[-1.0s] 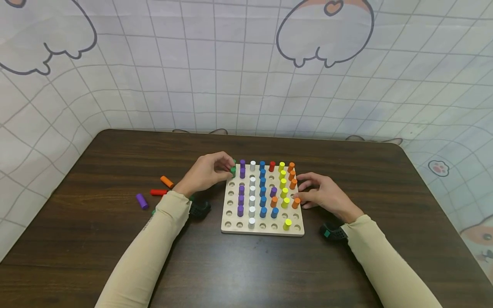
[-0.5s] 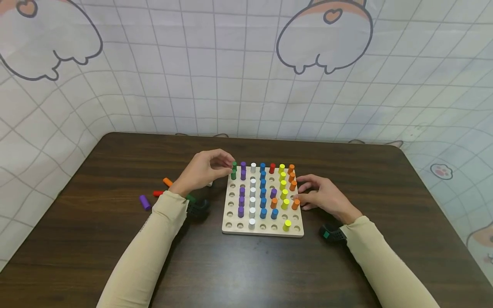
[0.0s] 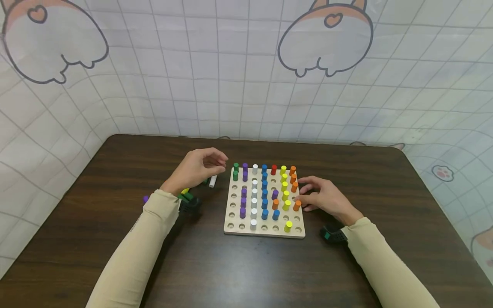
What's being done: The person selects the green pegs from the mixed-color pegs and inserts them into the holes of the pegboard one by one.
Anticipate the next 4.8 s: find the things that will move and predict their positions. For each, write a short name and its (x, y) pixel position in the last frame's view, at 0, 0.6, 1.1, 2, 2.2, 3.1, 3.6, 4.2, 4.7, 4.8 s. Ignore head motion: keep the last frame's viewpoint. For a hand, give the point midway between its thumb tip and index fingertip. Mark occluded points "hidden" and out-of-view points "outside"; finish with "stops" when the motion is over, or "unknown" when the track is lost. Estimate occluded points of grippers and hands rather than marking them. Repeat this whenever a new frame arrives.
green peg: hidden (198, 182) (198, 182) (198, 182) (199, 178) (198, 176) (197, 176) (195, 171) stops
left hand: (226, 166) (216, 167) (212, 168) (203, 171) (203, 171) (202, 174) (201, 175) (199, 170) stops

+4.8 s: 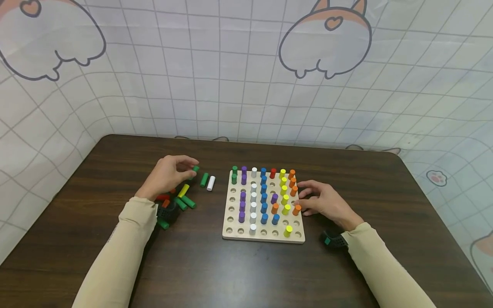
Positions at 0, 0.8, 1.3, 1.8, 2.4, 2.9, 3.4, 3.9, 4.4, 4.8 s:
green peg: (195, 170) (199, 168) (202, 167) (206, 168) (212, 170) (215, 173) (222, 178) (225, 181) (229, 182) (232, 184)
left hand: (198, 169) (202, 168) (206, 168) (209, 170) (214, 171) (218, 175) (224, 180) (228, 182) (231, 183) (234, 185)

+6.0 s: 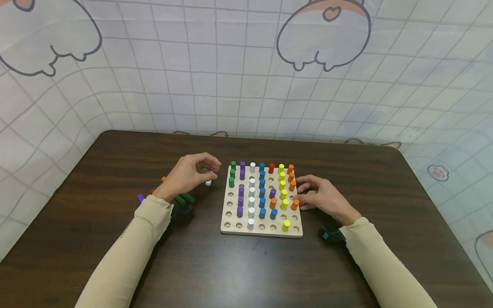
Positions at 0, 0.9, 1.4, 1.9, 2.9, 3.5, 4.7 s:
green peg: hidden (204, 175) (203, 173) (205, 172) (207, 166) (211, 171) (218, 179)
left hand: (218, 171) (208, 168) (206, 171) (206, 170) (209, 165) (213, 171) (219, 180)

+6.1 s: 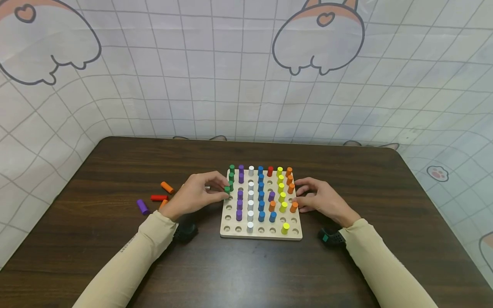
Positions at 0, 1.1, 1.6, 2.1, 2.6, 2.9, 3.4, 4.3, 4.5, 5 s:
left hand: (228, 191) (231, 192) (230, 191) (226, 188) (213, 183) (205, 182) (192, 183) (190, 193) (192, 193) (197, 193)

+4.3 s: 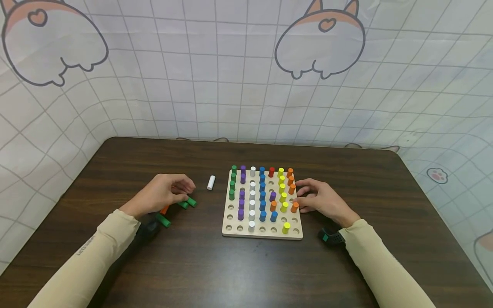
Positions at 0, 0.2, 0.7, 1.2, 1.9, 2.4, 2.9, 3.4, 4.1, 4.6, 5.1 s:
green peg: (190, 201) (192, 201) (197, 199) (204, 199) (206, 200) (207, 199) (211, 193) (217, 188) (226, 187) (232, 187) (233, 188)
left hand: (193, 193) (195, 193) (200, 193) (205, 195) (208, 200) (209, 197) (212, 192) (218, 188) (226, 187) (232, 188) (232, 190)

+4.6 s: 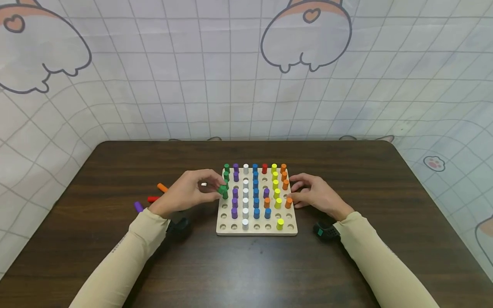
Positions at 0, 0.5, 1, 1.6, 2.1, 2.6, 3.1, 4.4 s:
green peg: (222, 190) (223, 191) (222, 199) (222, 201) stops
left hand: (222, 191) (222, 192) (221, 198) (222, 200) (223, 201) (223, 200) (222, 199) (193, 190)

